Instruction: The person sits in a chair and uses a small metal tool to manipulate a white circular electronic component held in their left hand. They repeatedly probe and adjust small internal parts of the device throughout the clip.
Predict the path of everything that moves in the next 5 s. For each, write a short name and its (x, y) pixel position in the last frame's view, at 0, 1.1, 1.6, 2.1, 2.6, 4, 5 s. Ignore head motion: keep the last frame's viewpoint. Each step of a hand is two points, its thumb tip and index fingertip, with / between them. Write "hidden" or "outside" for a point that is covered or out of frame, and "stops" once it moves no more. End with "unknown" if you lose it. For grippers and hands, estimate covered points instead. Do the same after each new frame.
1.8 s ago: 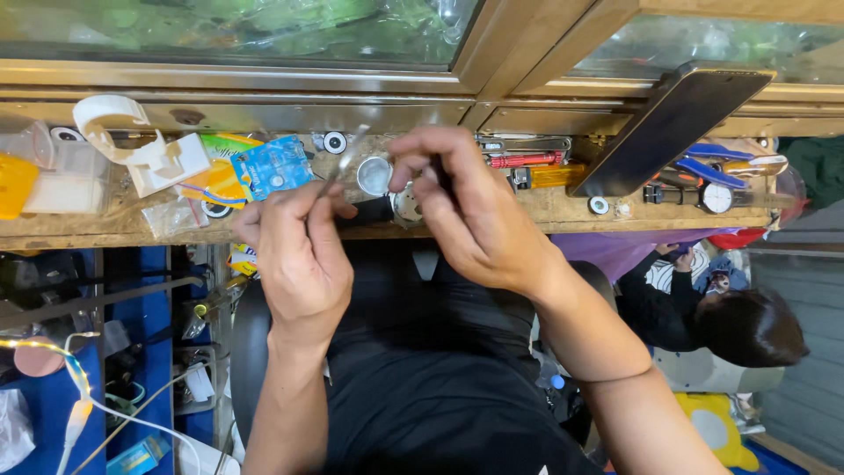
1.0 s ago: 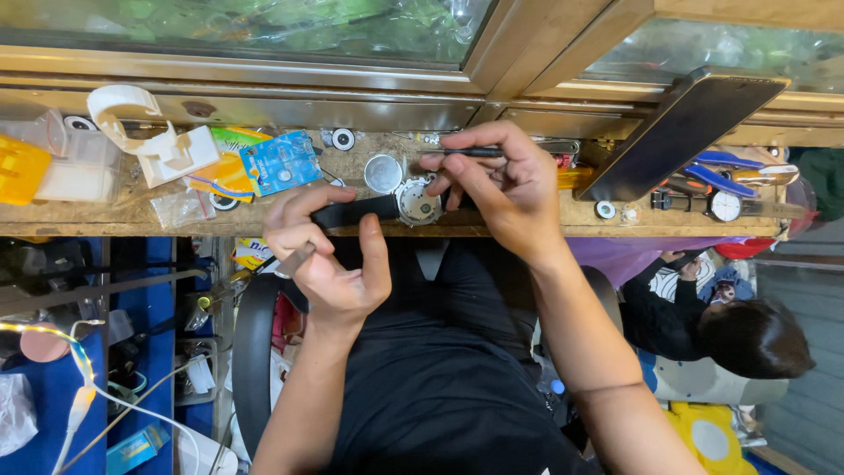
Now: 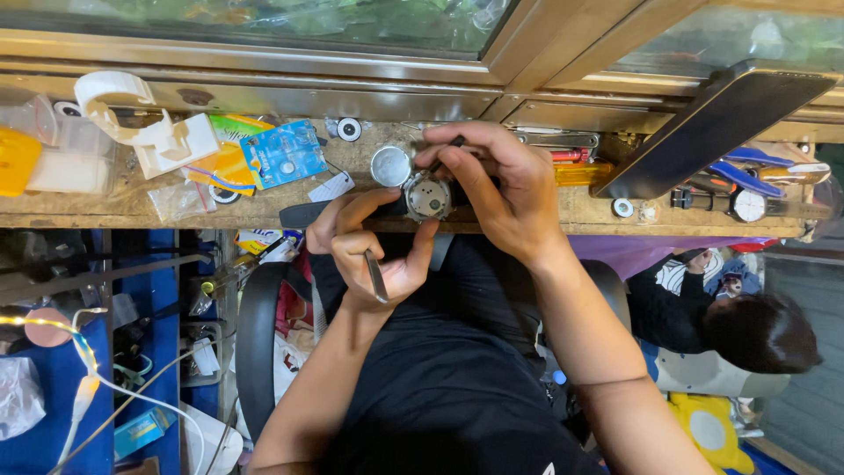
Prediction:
metal tweezers: (376, 276) (389, 261) (390, 259) (397, 256) (391, 256) (401, 254) (402, 255)
small black precision screwdriver: (447, 149) (432, 153) (432, 164) hidden hidden hidden hidden
open wristwatch with black strap: (427, 197) (422, 198) (423, 199) (418, 204) (413, 208) (410, 212) (421, 208)
left hand: (435, 220)/(379, 253) (435, 217)/(382, 248) (435, 215)/(387, 246) (433, 212)/(379, 236) (430, 215)/(383, 236) stops
right hand: (439, 151)/(428, 131) (416, 155)/(407, 149) (415, 168)/(414, 160) (394, 182)/(434, 175) (425, 185)/(430, 181) (417, 181)/(416, 167) (445, 186)/(426, 174)

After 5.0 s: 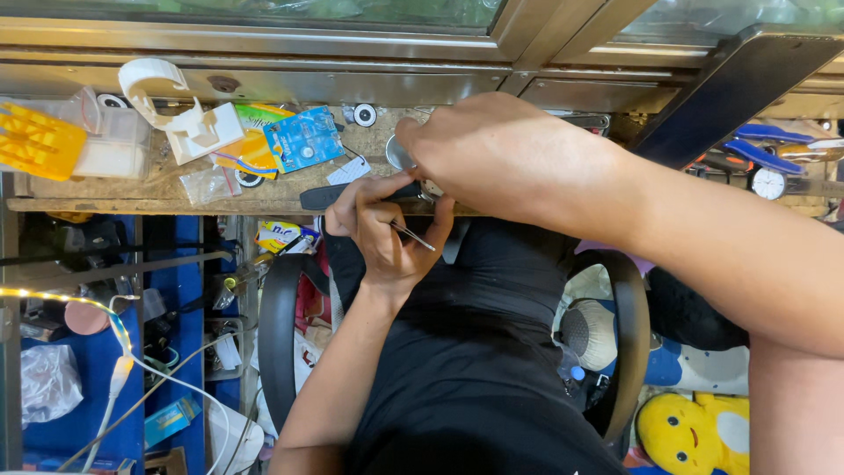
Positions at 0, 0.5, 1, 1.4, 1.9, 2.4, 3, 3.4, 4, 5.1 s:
metal tweezers: (413, 236) (409, 228) (473, 233) (508, 218) (507, 187) (472, 147) (472, 142) (467, 142) (473, 139) (478, 131)
small black precision screwdriver: hidden hidden (458, 192) (481, 181) (473, 143) (464, 104) (456, 111) (447, 110) (453, 107) hidden
left hand: (443, 194)/(398, 223) (450, 194)/(399, 207) (438, 254)/(429, 233) (452, 243)/(450, 225) (431, 211)/(418, 184) (391, 178)/(380, 157) (390, 179)/(389, 163) (391, 178)/(389, 166) (389, 178)/(389, 166) (406, 176)/(395, 150)
right hand: (454, 169)/(434, 157) (430, 173)/(414, 157) (449, 246)/(443, 220) (472, 221)/(463, 211) (473, 193)/(470, 177) (440, 143)/(443, 126) (435, 143)/(439, 135) (428, 145)/(431, 140) (435, 142)/(438, 135) (446, 130)/(443, 129)

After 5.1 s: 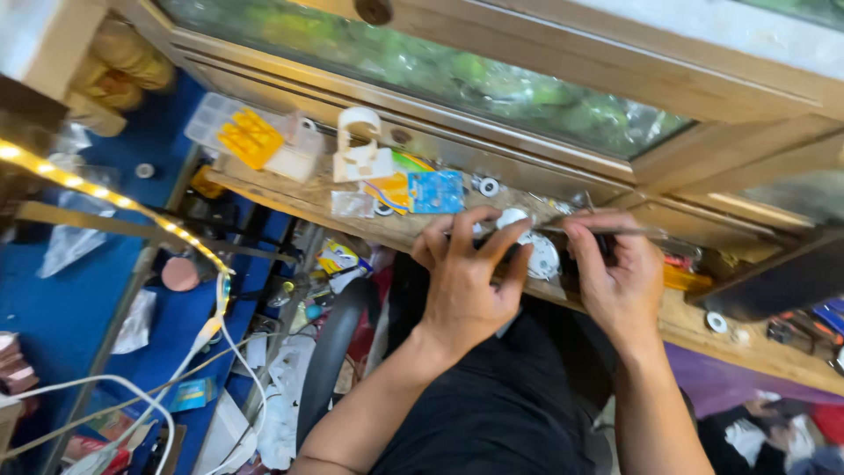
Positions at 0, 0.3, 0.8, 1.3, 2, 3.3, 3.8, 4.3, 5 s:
metal tweezers: (600, 230) (603, 235) (656, 276) (631, 279) (619, 287) (613, 297) (658, 286) (640, 254) (595, 235)
small black precision screwdriver: hidden hidden (643, 247) (622, 255) (611, 264) (607, 269) (657, 256) (653, 259) (647, 263)
left hand: (527, 247)/(528, 225) (530, 252)/(529, 229) (530, 249)/(536, 235) (541, 271)/(559, 258) (528, 275)/(550, 260) (522, 277)/(545, 274) (526, 274)/(546, 270) (528, 271)/(549, 260) (524, 276)/(534, 253)
right hand: (572, 221)/(569, 220) (572, 225)/(570, 227) (623, 261)/(621, 261) (598, 268)/(599, 269) (585, 273)/(588, 275) (575, 283)/(578, 278) (636, 273)/(628, 273) (623, 249)/(628, 252) (639, 276)/(644, 246)

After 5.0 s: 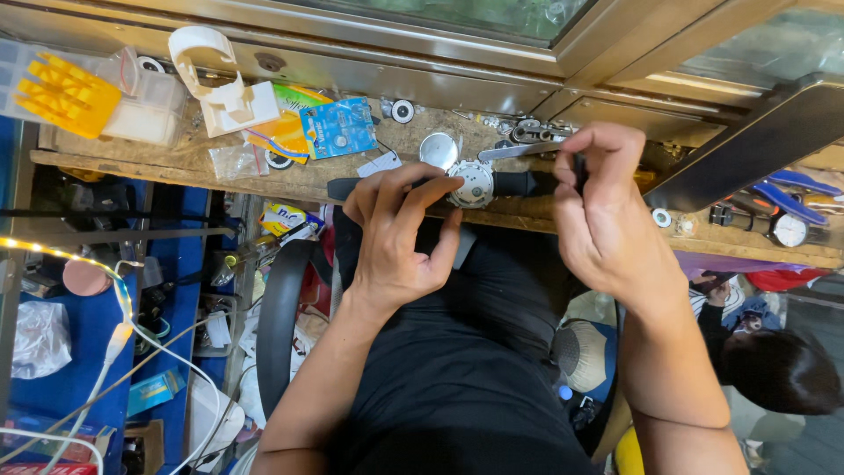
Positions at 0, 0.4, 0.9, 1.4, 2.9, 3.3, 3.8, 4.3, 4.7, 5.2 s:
small black precision screwdriver: (580, 172) (569, 173) (542, 172) (551, 175) (518, 203) (514, 202) hidden hidden hidden hidden
right hand: (573, 188)/(575, 153) (561, 182)/(563, 161) (539, 181)/(538, 165) (535, 177)/(539, 163) (492, 198)/(489, 195) (486, 209)/(504, 191) (498, 202)/(525, 210) (488, 207)/(515, 192) (496, 200)/(524, 200) (509, 193)/(501, 183)

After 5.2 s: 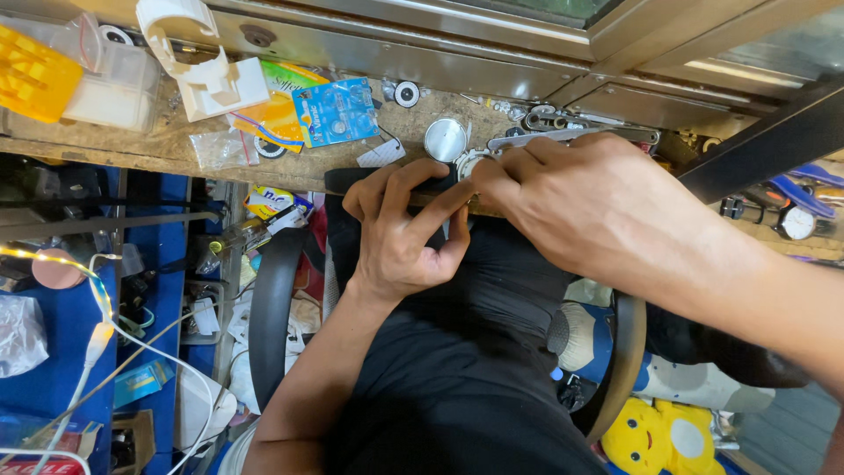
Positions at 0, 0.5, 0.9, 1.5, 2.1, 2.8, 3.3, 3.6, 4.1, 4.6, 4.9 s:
metal tweezers: (535, 137) (535, 137) (535, 137) (534, 139) (532, 140) (554, 132) (530, 125) (512, 126) (511, 124) (552, 123) (580, 143)
small black precision screwdriver: hidden hidden hidden hidden hidden hidden (535, 159) (526, 160) (524, 159) (555, 159) (583, 176)
left hand: (459, 204)/(473, 186) (458, 202)/(476, 182) (459, 201)/(477, 181) (460, 198)/(478, 179) (461, 203)/(477, 181) (461, 203)/(474, 181) (460, 207)/(476, 183) (458, 208)/(473, 184) (458, 208)/(475, 183) (460, 209)/(474, 186) (470, 199)/(454, 149)
right hand: (522, 186)/(514, 175) (527, 189)/(525, 187) (482, 196)/(522, 177) (500, 185)/(526, 176) (553, 142)/(558, 124) (533, 123)/(532, 115) (511, 118)/(520, 108) (497, 118)/(506, 110) (495, 115)/(504, 108) (533, 117)/(537, 111) (564, 140)/(572, 135)

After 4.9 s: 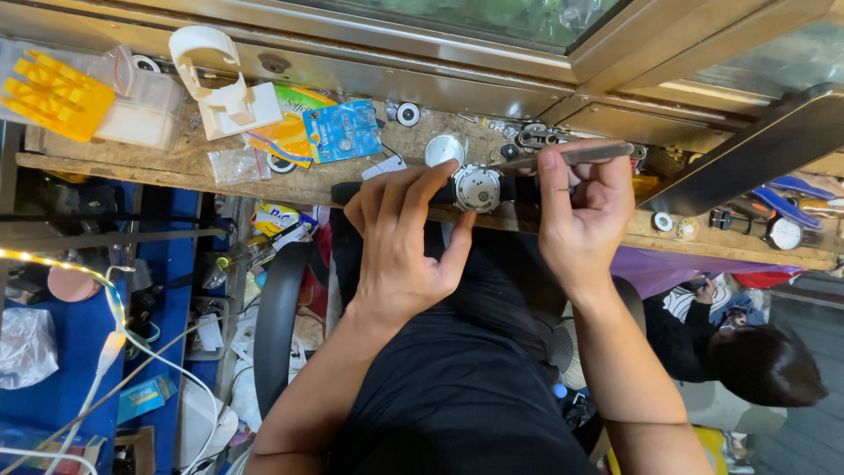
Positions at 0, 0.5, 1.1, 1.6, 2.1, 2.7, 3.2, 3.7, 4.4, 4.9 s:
metal tweezers: (567, 157) (563, 164) (560, 165) (561, 167) (570, 170) (591, 165) (562, 180) (541, 154) (549, 156) (514, 133)
small black precision screwdriver: (575, 189) (570, 195) (568, 195) (568, 196) (577, 196) (616, 200) (605, 207) (594, 214) (575, 180) (560, 154)
open wristwatch with black strap: (477, 189) (483, 189) (483, 188) (482, 189) (483, 189) (483, 188) (486, 186) (494, 184) (493, 185) (487, 187)
left hand: (468, 210)/(452, 164) (480, 207)/(481, 163) (482, 204)/(480, 170) (481, 202)/(482, 174) (480, 204)/(483, 174) (482, 201)/(484, 176) (485, 204)/(487, 175) (490, 203)/(496, 168) (491, 200)/(497, 169) (484, 201)/(484, 176)
right hand: (556, 156)/(563, 151) (546, 159)/(551, 155) (541, 159)/(550, 155) (541, 159)/(549, 157) (556, 162)/(562, 158) (566, 159)/(588, 151) (550, 176)/(559, 171) (557, 165)/(561, 159) (598, 170)/(589, 153) (554, 157)/(539, 141)

